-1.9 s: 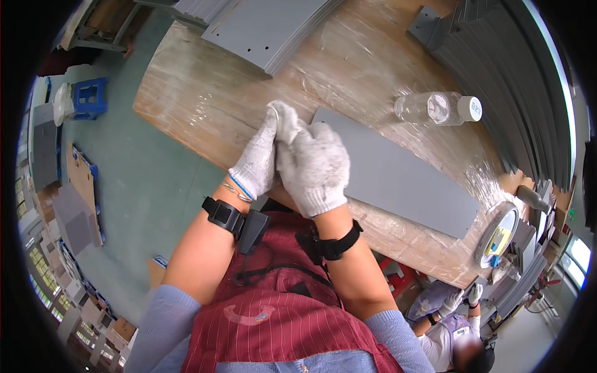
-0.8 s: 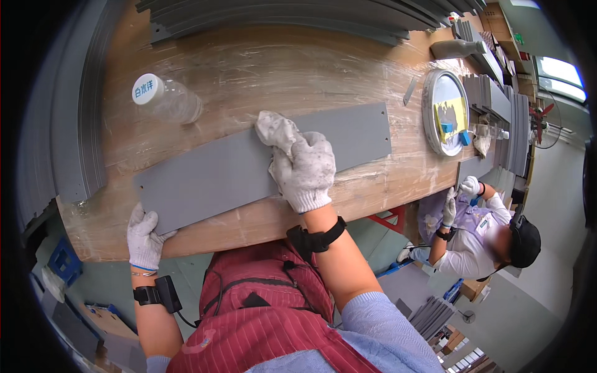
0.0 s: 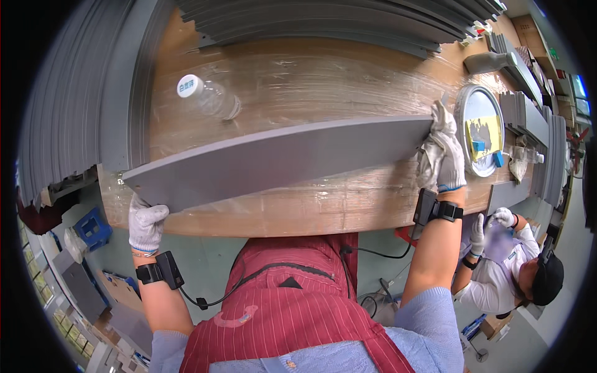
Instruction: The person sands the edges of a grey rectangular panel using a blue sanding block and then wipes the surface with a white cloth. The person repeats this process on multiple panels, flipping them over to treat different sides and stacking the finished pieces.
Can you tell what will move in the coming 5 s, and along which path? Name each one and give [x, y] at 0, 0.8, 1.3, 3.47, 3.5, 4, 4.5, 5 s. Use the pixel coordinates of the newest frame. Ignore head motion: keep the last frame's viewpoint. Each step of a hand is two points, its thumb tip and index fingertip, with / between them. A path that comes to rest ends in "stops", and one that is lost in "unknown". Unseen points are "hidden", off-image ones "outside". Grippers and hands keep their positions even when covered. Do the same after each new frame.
grey rectangular panel: [289, 157] [279, 173] [278, 178] [265, 194] [270, 191] [292, 155] [289, 168] [272, 172]
white cloth: [434, 145] [148, 227] [410, 128] [234, 184] [279, 165] [443, 174] stops
blue sanding block: [479, 146] [479, 146] [479, 146] [479, 146] [479, 146] [479, 146] [489, 144] [360, 90]
left hand: [164, 212]/[158, 179] [166, 214]/[173, 191] [169, 216]/[170, 196] [170, 249]/[162, 208] [167, 249]/[159, 208] [135, 227]/[132, 187] [140, 239]/[127, 196] [154, 251]/[130, 198]
right hand: [434, 133]/[430, 120] [194, 219]/[180, 187] [411, 137]/[415, 123] [256, 207]/[254, 192] [294, 183]/[297, 172] [475, 152]/[481, 150] [485, 141]/[495, 139] [366, 110]/[371, 67]

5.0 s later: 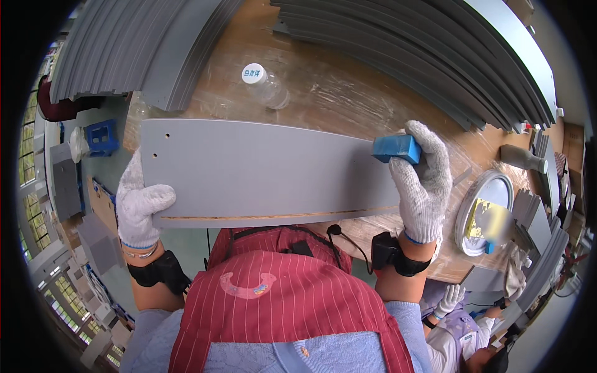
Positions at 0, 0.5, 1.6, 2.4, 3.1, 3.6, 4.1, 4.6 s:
grey rectangular panel: [294, 175] [290, 175] [307, 178] [313, 174] [351, 179] [317, 176] [295, 165] [284, 176]
white cloth: [437, 247] [437, 247] [437, 247] [424, 220] [211, 132] [441, 165] [408, 174] [342, 198]
blue sanding block: [396, 148] [362, 129] [378, 129] [478, 223] stops
left hand: [166, 196]/[161, 140] [168, 197]/[166, 140] [152, 194]/[151, 140] [159, 183]/[161, 134] [147, 206]/[152, 133] [147, 195]/[143, 140] [140, 139]/[181, 128] [145, 133]/[189, 127]
right hand: [393, 164]/[415, 129] [358, 144]/[375, 110] [370, 142]/[393, 114] [429, 227]/[445, 219] [253, 165]/[258, 125] [443, 166]/[446, 162] [405, 191]/[410, 167] [334, 217]/[330, 195]

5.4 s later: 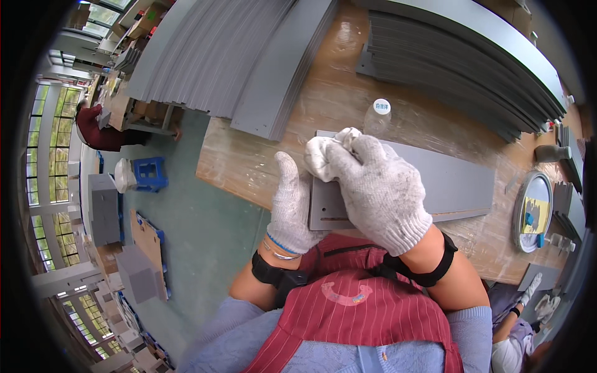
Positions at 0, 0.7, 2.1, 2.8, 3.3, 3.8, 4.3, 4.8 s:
grey rectangular panel: [424, 185] [419, 181] [429, 32] [284, 66] [291, 59] [293, 58] [288, 53] [288, 53]
grey rectangular panel: [499, 35] [499, 35] [499, 35] [499, 35] [499, 35] [499, 35] [499, 35] [535, 39]
white cloth: [326, 154] [316, 176] hidden [488, 234] stops
left hand: [271, 154]/[342, 142] [270, 154]/[340, 143] [286, 166]/[288, 135] [252, 147]/[259, 135] [255, 115]/[262, 112] [259, 125]/[255, 138] [339, 44]/[328, 27] [389, 40]/[375, 11]
right hand: [355, 176]/[346, 152] [336, 205]/[318, 186] [437, 41]/[428, 31] [313, 104]/[317, 96] [345, 139]/[347, 134] [354, 160]/[355, 153] [432, 200]/[429, 194] [469, 234]/[468, 229]

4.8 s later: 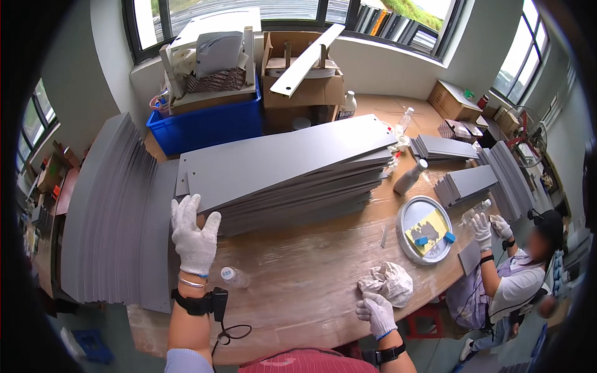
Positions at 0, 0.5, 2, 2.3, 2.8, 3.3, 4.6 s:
grey rectangular panel: [294, 157] [286, 170] [310, 310] [306, 311] [307, 314] [307, 315] [299, 313]
white cloth: [388, 283] [368, 287] [401, 282] [320, 288] [388, 294] [384, 294] [252, 336]
left hand: [209, 216]/[192, 196] [220, 214]/[221, 204] [224, 330]/[222, 313] [220, 331]/[214, 311] [223, 331]/[217, 312] [224, 328]/[217, 310] [203, 314]/[243, 306]
right hand: [367, 298]/[365, 295] [368, 294]/[378, 276] [391, 290]/[394, 282] [318, 309]/[319, 298] [380, 302]/[384, 300] [379, 304]/[381, 303] [275, 344]/[264, 337]

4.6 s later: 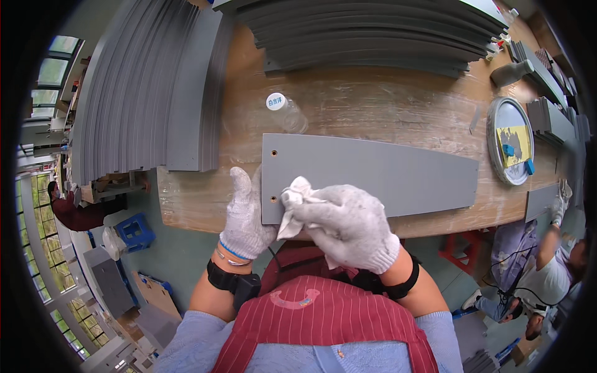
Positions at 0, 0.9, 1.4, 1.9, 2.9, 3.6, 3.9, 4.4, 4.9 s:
grey rectangular panel: [378, 177] [374, 179] [372, 181] [363, 180] [339, 170] stops
white cloth: [297, 203] [320, 189] [467, 197] stops
thin metal blade: [475, 118] [475, 118] [475, 118] [472, 108] hidden [279, 155] [279, 156] [281, 162] [283, 168]
left hand: [231, 164]/[293, 156] [256, 166]/[299, 163] [264, 184]/[268, 180] [263, 180]/[268, 177] [285, 188]/[286, 172] [284, 188]/[285, 173] [283, 188]/[284, 173] [283, 188]/[284, 174] [275, 183]/[283, 174]
right hand: [325, 221]/[313, 206] [348, 198]/[340, 182] [484, 151]/[487, 150] [476, 122]/[477, 123] [292, 167]/[279, 155] [294, 162]/[284, 151] [294, 164]/[283, 154] [298, 153]/[290, 144] [290, 170]/[281, 161]

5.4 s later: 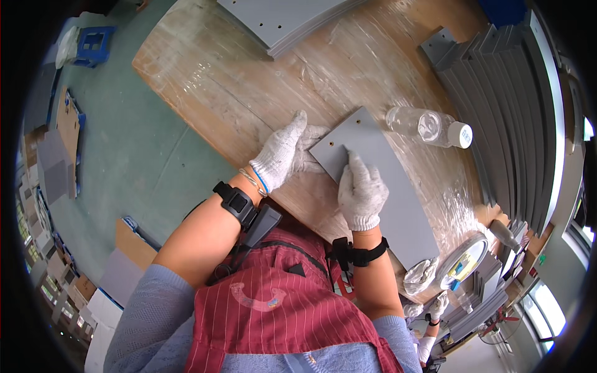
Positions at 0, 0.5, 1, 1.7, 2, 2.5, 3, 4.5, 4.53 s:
grey rectangular panel: [387, 186] [389, 188] [385, 187] [382, 189] [387, 197] [384, 196] [383, 210] [387, 219] [388, 219]
white cloth: [421, 275] [421, 275] [421, 275] [421, 275] [416, 272] [372, 180] [374, 193] [380, 182] [393, 193]
thin metal blade: [347, 149] [355, 151] [311, 156] [437, 174] [454, 175] stops
left hand: [300, 110]/[332, 134] [299, 109]/[332, 133] [300, 108]/[330, 133] [296, 104]/[323, 130] [299, 103]/[324, 129] [309, 104]/[323, 127] [307, 125]/[311, 126] [314, 136]/[324, 127] [313, 137]/[323, 129]
right hand: [350, 166]/[353, 150] [355, 169]/[356, 153] [321, 178]/[317, 164] [436, 184]/[444, 178] [432, 264]/[437, 269] [380, 163]/[407, 159] [343, 198]/[368, 180] [361, 191]/[372, 173] [373, 204]/[387, 187]

